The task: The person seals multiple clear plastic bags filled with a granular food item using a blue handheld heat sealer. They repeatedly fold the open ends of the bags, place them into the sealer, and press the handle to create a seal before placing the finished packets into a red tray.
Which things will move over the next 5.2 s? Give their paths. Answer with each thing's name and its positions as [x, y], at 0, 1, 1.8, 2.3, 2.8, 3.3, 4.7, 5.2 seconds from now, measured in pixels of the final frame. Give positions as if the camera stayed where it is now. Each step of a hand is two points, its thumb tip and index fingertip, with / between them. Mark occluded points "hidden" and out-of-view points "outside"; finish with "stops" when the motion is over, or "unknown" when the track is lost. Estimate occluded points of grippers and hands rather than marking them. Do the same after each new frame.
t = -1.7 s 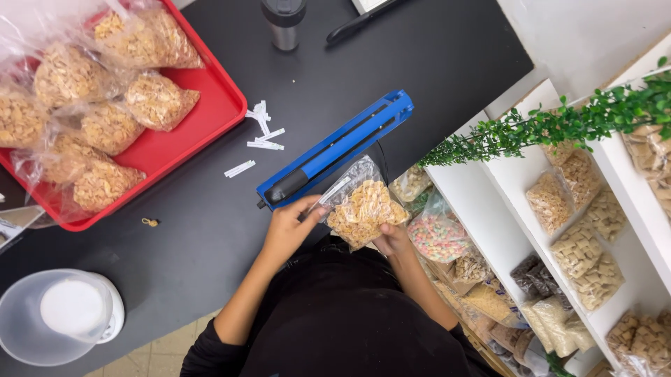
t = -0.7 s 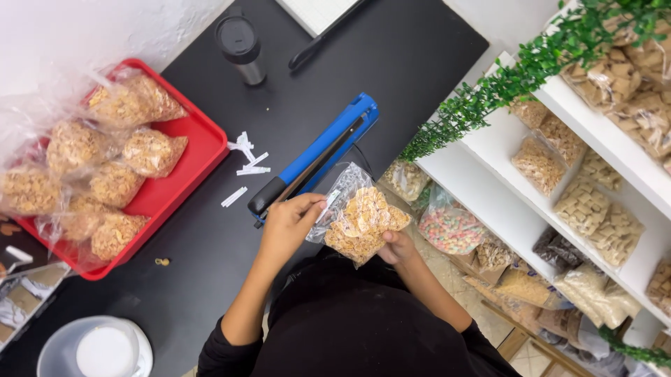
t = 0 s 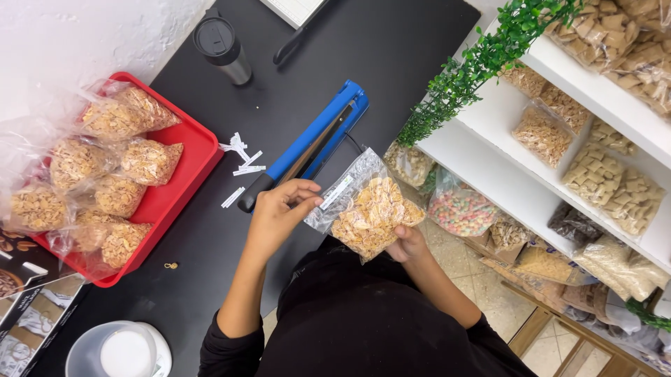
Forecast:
labeled clear bag of cereal flakes: [369, 212] [386, 221] [461, 180] [521, 92] stops
clear bag of cereal flakes: [149, 161] [149, 161] [149, 161] [149, 161] [149, 161] [149, 161] [303, 167] [342, 147]
left hand: [318, 200]/[320, 188] [327, 205]/[333, 192] [357, 175]/[357, 159] [339, 185]/[340, 175] [320, 215]/[327, 205] [243, 150]/[240, 142] [280, 170]/[269, 147] [336, 187]/[309, 139]
right hand: [395, 228]/[382, 194] [406, 243]/[397, 206] [463, 196]/[461, 179] [462, 150]/[463, 152] [388, 212]/[388, 201] [376, 240]/[373, 223] [311, 208]/[303, 137] [346, 183]/[346, 121]

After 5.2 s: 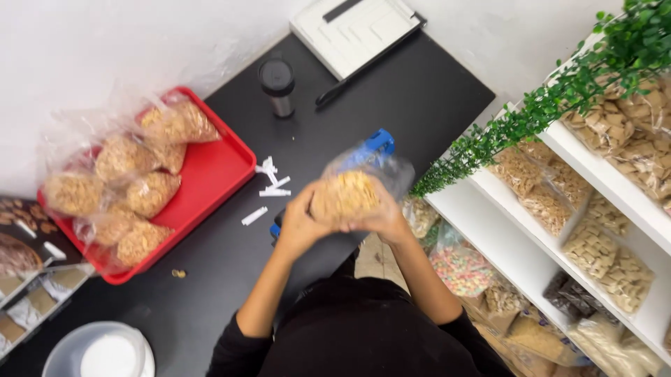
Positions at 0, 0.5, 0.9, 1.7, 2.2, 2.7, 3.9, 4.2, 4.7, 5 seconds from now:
clear bag of cereal flakes: [353, 193] [368, 188] [366, 179] [383, 174] [386, 174] [383, 177] [355, 233] stops
left hand: [346, 228]/[327, 181] [356, 228]/[345, 184] [356, 223]/[339, 208] [368, 218]/[355, 193] [365, 218]/[344, 173] [353, 222]/[337, 177] [356, 241]/[344, 217] [343, 230]/[337, 221] [322, 234]/[328, 236] [318, 233]/[325, 234]
right hand: [354, 227]/[361, 170] [368, 218]/[377, 175] [369, 207]/[381, 172] [385, 205]/[401, 169] [384, 207]/[404, 167] [378, 211]/[398, 169] [366, 223]/[365, 218] [367, 221]/[366, 219] [376, 215]/[376, 213] [378, 215]/[383, 210]

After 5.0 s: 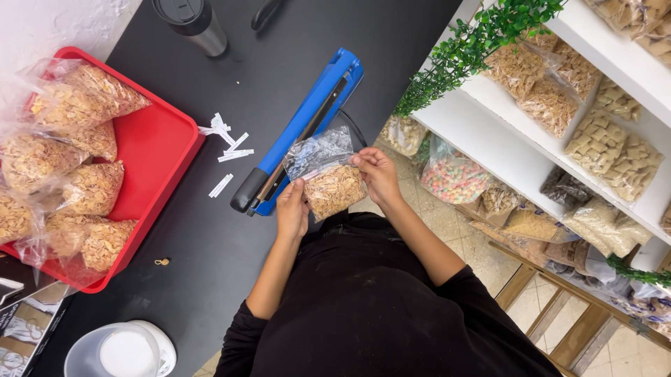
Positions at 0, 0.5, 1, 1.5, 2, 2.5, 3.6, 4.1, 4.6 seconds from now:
clear bag of cereal flakes: [330, 181] [324, 175] [322, 178] [324, 181] [323, 180] [323, 177] [326, 179] [348, 172] [329, 204]
left hand: [296, 184]/[304, 183] [300, 185]/[303, 190] [298, 185]/[301, 191] [299, 186]/[304, 189] [295, 186]/[298, 186] [306, 181]/[307, 176] [303, 173]/[307, 169] [328, 201]/[323, 177] [311, 170]/[342, 156]
right hand: [354, 157]/[360, 150] [352, 160]/[355, 149] [349, 154]/[350, 144] [345, 151]/[349, 148] [336, 175]/[331, 154] [341, 164]/[340, 146] [371, 144]/[364, 134] [368, 163]/[350, 161] [352, 178]/[344, 186]

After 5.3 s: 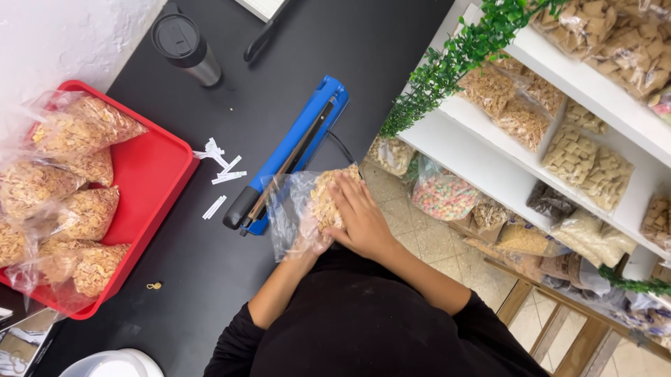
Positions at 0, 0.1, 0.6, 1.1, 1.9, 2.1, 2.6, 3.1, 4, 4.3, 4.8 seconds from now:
clear bag of cereal flakes: [320, 206] [318, 206] [318, 210] [318, 211] [313, 214] [321, 212] [339, 188] [333, 191] [308, 180] stops
left hand: [308, 190]/[337, 177] [308, 187]/[337, 175] [311, 181]/[341, 172] [316, 179]/[345, 175] [317, 179]/[345, 180] [316, 174]/[344, 179] [266, 181]/[319, 167] [304, 208]/[305, 191] [241, 175]/[234, 167] [254, 166]/[254, 155] [268, 151]/[288, 138]
right hand: [319, 232]/[328, 187] [318, 244]/[324, 193] [316, 249]/[319, 199] [319, 248]/[321, 194] [328, 234]/[335, 185] [372, 190]/[366, 170] [372, 182]/[337, 178] [362, 189]/[337, 182] [327, 179]/[314, 176] [322, 182]/[318, 175] [322, 178]/[320, 173]

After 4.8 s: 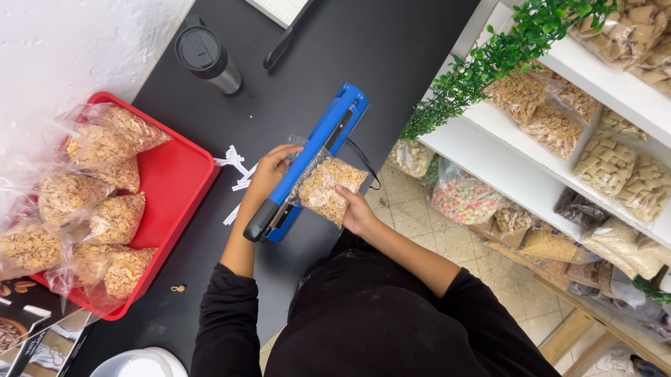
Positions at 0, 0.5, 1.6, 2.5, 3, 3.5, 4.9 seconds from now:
left hand: [285, 160]/[305, 147] [275, 161]/[289, 140] [304, 176]/[294, 148] [277, 205]/[265, 170] [309, 162]/[306, 159] [311, 157]/[314, 141] [267, 190]/[276, 187]

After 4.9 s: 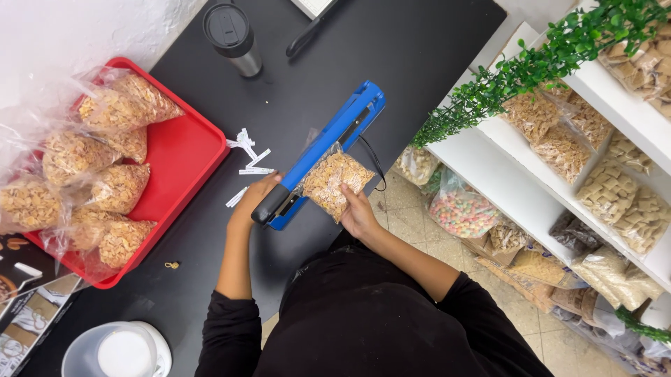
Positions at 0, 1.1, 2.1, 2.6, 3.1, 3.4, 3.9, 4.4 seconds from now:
left hand: [281, 174]/[289, 174] [293, 207]/[283, 187] [288, 206]/[283, 192] [288, 204]/[283, 189] [248, 206]/[250, 187] [276, 207]/[269, 185] [292, 192]/[278, 175] [291, 191]/[278, 172]

